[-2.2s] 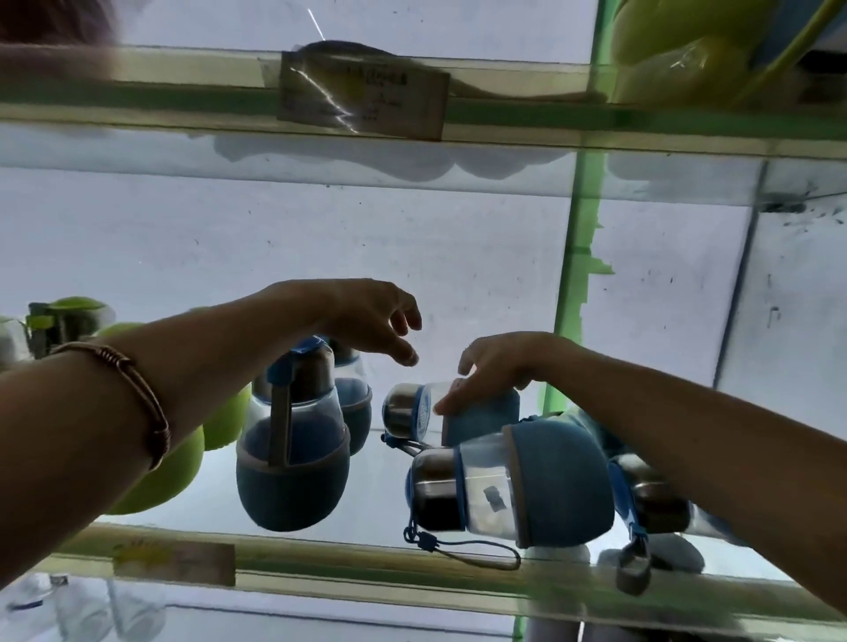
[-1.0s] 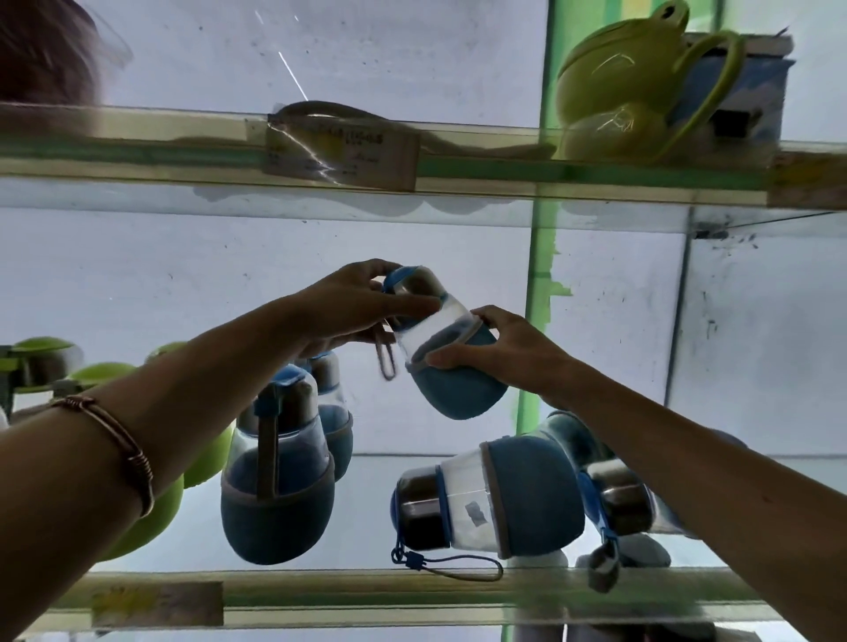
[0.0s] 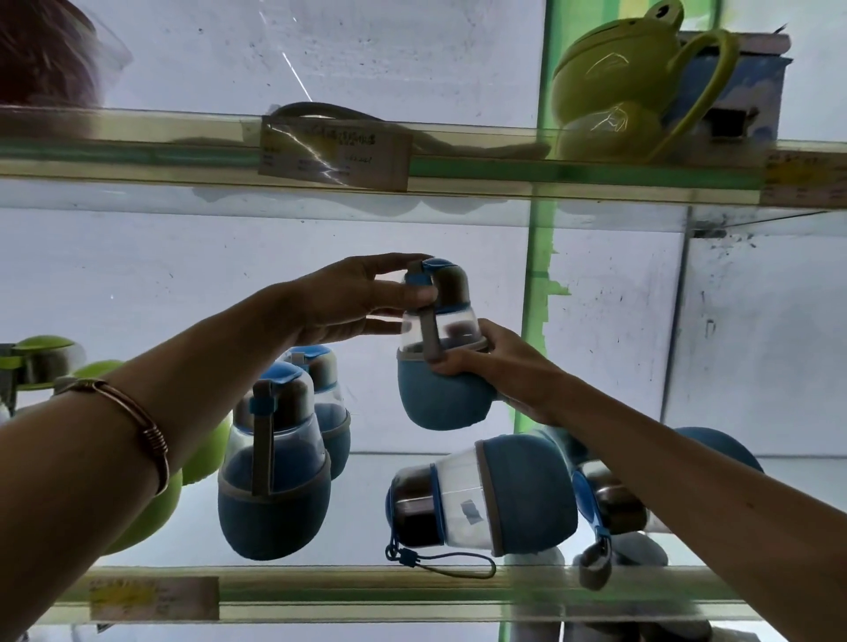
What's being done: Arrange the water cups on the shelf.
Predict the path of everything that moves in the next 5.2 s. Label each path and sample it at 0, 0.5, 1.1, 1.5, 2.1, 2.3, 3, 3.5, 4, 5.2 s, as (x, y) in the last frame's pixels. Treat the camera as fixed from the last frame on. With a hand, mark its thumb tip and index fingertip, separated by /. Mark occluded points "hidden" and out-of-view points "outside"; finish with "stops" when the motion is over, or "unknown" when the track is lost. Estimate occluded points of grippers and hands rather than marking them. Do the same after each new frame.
glass bottle with blue sleeve: (443, 347) (433, 354) (433, 393) (435, 408) (441, 407) stops
glass bottle with blue sleeve: (486, 498) (486, 498) (486, 498) (486, 498) (486, 498) (486, 498) (486, 498) (482, 495) (468, 465) (458, 435)
left hand: (424, 303)/(444, 270) (445, 320)/(441, 278) (445, 374)/(455, 327) (445, 397)/(454, 346) (441, 395)/(438, 333) (441, 384)/(437, 333) (442, 497)/(437, 427) (430, 522)/(422, 469) (425, 500)/(413, 419) (466, 388)/(442, 339)
right hand: (433, 368)/(435, 334) (435, 392)/(433, 345) (429, 429)/(424, 377) (436, 445)/(437, 404) (449, 424)/(462, 391) (463, 390)/(471, 360) (496, 507)/(494, 413) (518, 543)/(489, 442) (487, 532)/(488, 407) (424, 502)/(488, 417)

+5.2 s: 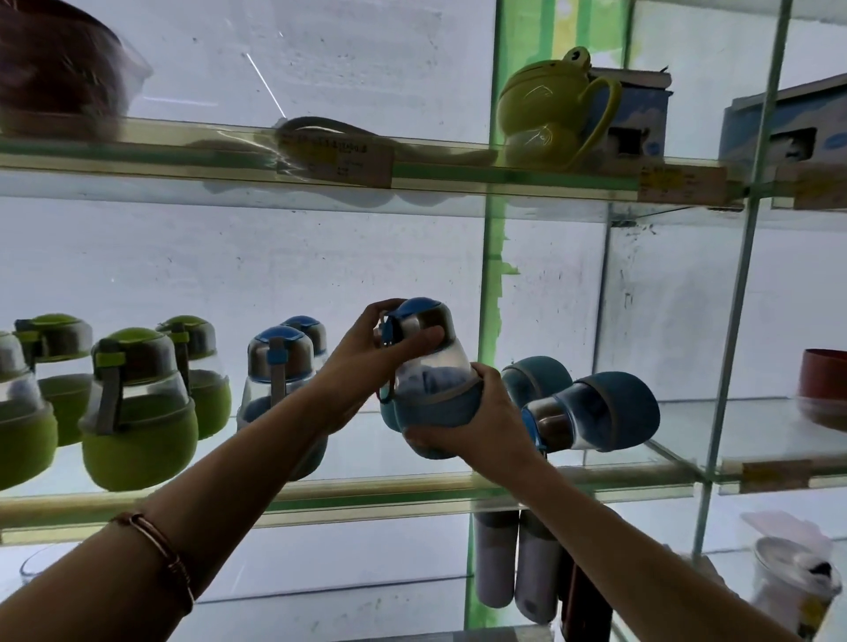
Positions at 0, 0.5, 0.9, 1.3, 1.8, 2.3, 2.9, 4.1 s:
glass bottle with blue sleeve: (431, 377) (419, 390) (423, 404) (421, 401) (420, 401) (419, 400) (418, 411) (418, 411)
left hand: (438, 334)/(418, 304) (417, 348)/(421, 316) (433, 381)/(424, 323) (432, 381)/(412, 349) (428, 387)/(408, 354) (420, 372)/(391, 326) (489, 342)/(489, 314) (502, 383)/(493, 354)
right hand: (407, 427)/(454, 365) (410, 448)/(420, 394) (409, 454)/(428, 398) (411, 449)/(433, 391) (409, 449)/(433, 400) (429, 424)/(468, 358) (512, 371)/(523, 317) (521, 390)/(514, 360)

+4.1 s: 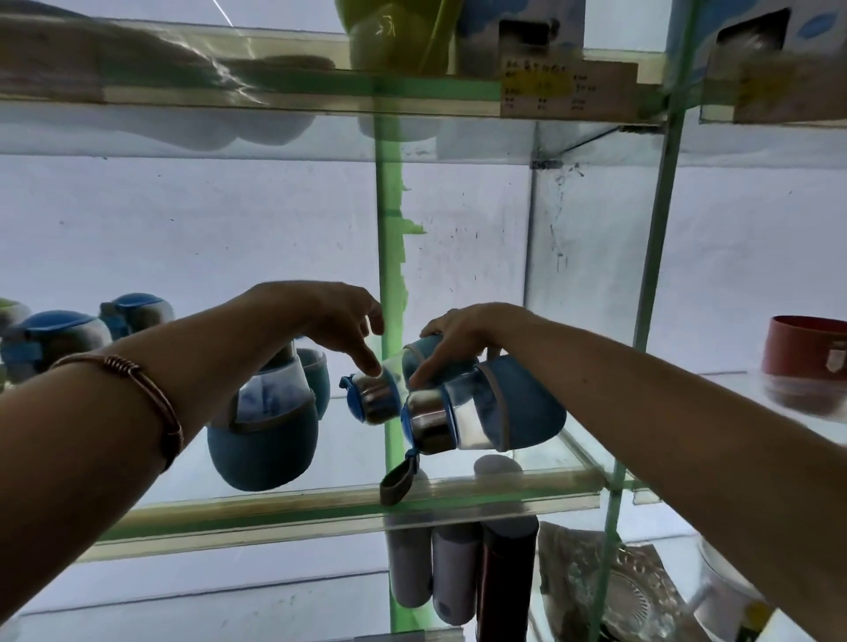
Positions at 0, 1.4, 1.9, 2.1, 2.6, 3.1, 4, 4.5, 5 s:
glass bottle with blue sleeve: (408, 375) (422, 272) (415, 271) (416, 277) (419, 277) (417, 282) (413, 339) (417, 351) (417, 342)
left hand: (381, 370)/(384, 332) (411, 228)/(399, 224) (410, 230)/(412, 207) (426, 218)/(414, 233) (424, 248)/(417, 223) (409, 245)/(412, 220) (427, 316)/(409, 280) (441, 332)/(415, 292) (413, 299)/(399, 263)
right hand: (411, 377)/(421, 338) (420, 285)/(434, 269) (410, 306)/(404, 286) (389, 313)/(414, 281) (411, 325)/(417, 283) (399, 324)/(416, 274) (409, 367)/(414, 323) (420, 383)/(439, 354) (429, 330)/(452, 292)

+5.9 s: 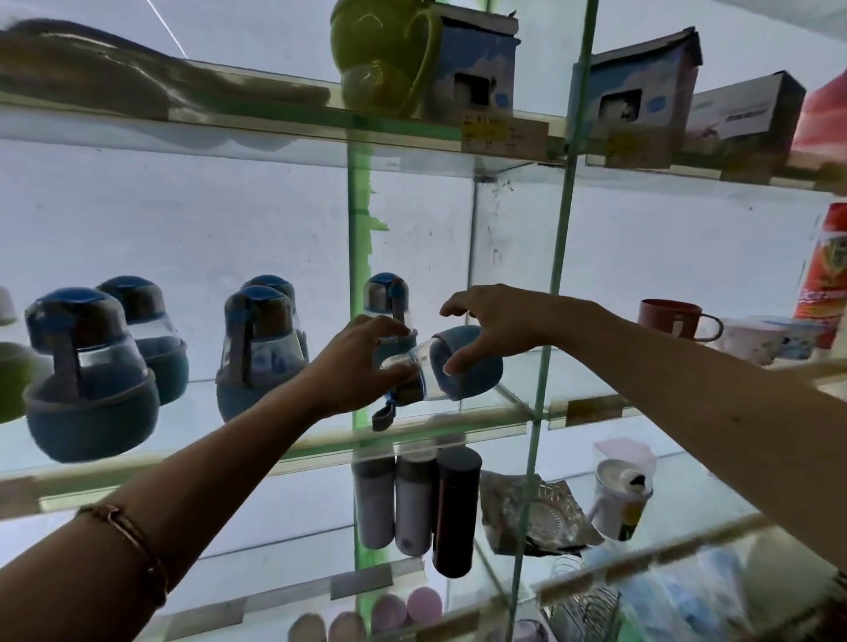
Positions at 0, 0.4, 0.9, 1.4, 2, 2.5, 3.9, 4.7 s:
glass bottle with blue sleeve: (443, 367) (442, 368) (436, 370) (433, 357) (418, 322) (408, 324) (405, 352) (405, 351)
left hand: (417, 363)/(411, 325) (420, 387)/(394, 337) (416, 387)/(390, 352) (406, 363)/(390, 323) (368, 266)/(402, 281) (410, 284)/(405, 274) (417, 331)/(401, 295) (417, 329)/(400, 305)
right hand: (440, 365)/(435, 306) (459, 395)/(443, 334) (460, 399)/(435, 340) (443, 398)/(444, 327) (408, 353)/(435, 310) (397, 380)/(405, 327) (395, 392)/(419, 352) (393, 397)/(419, 357)

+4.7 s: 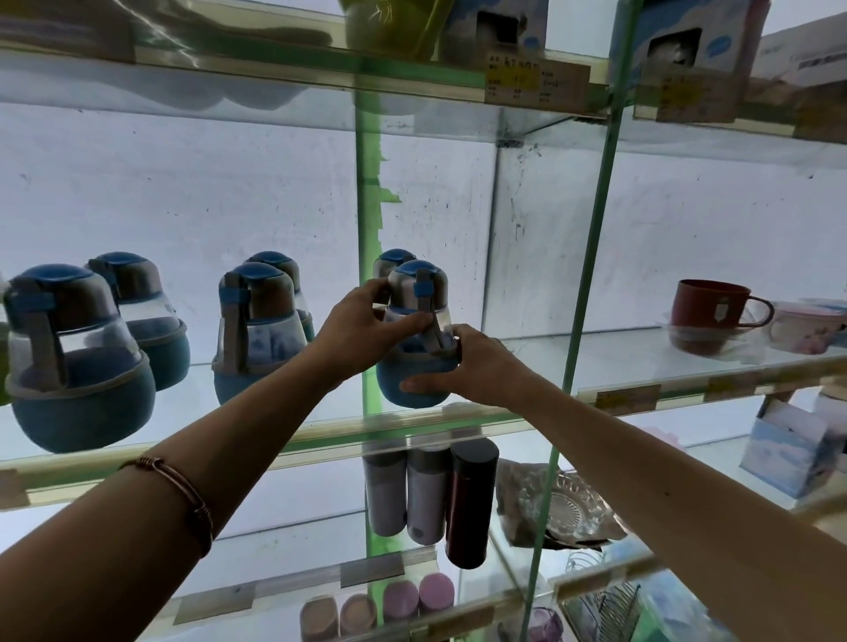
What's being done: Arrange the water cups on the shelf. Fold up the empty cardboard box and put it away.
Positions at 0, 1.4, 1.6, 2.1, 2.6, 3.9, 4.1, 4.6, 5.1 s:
left hand: (430, 312)/(412, 285) outside unknown

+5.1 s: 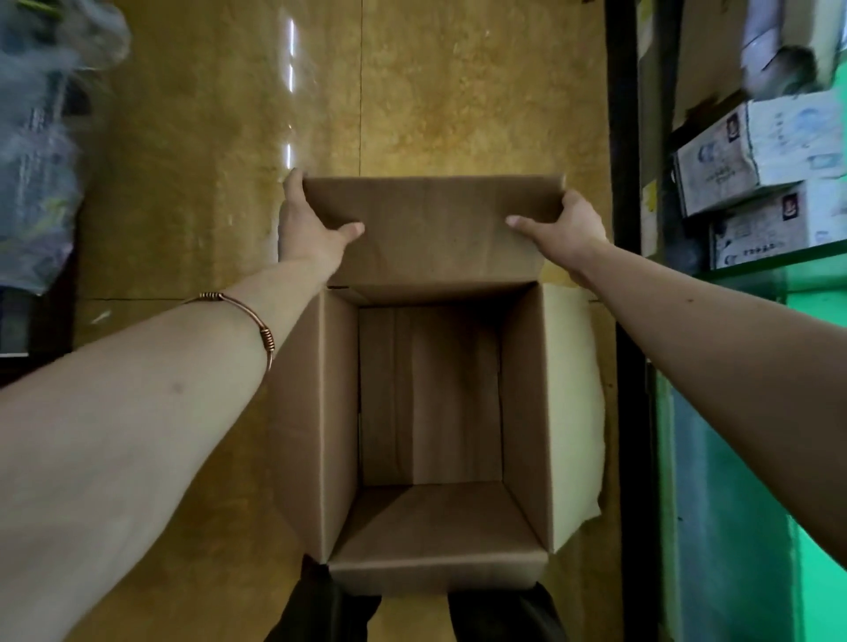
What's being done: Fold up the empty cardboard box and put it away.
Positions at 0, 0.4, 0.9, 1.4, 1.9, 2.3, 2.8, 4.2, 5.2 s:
empty brown cardboard box: (434, 397) (435, 428) (432, 425) (436, 435) (432, 465) (432, 465) (437, 445) (427, 416) (424, 398)
left hand: (362, 221)/(303, 170) (355, 343)/(383, 305) (355, 381)/(381, 332) (391, 380)/(383, 314) (354, 548)/(337, 468) (357, 563)/(306, 535) (342, 553)/(312, 555) (395, 564)/(381, 506) (290, 457)/(260, 447)
right hand: (508, 214)/(547, 196) (515, 337)/(485, 302) (479, 375)/(476, 320) (465, 379)/(479, 302) (428, 534)/(444, 455) (473, 564)/(524, 513) (513, 563)/(561, 546) (455, 564)/(456, 505) (301, 461)/(347, 408)

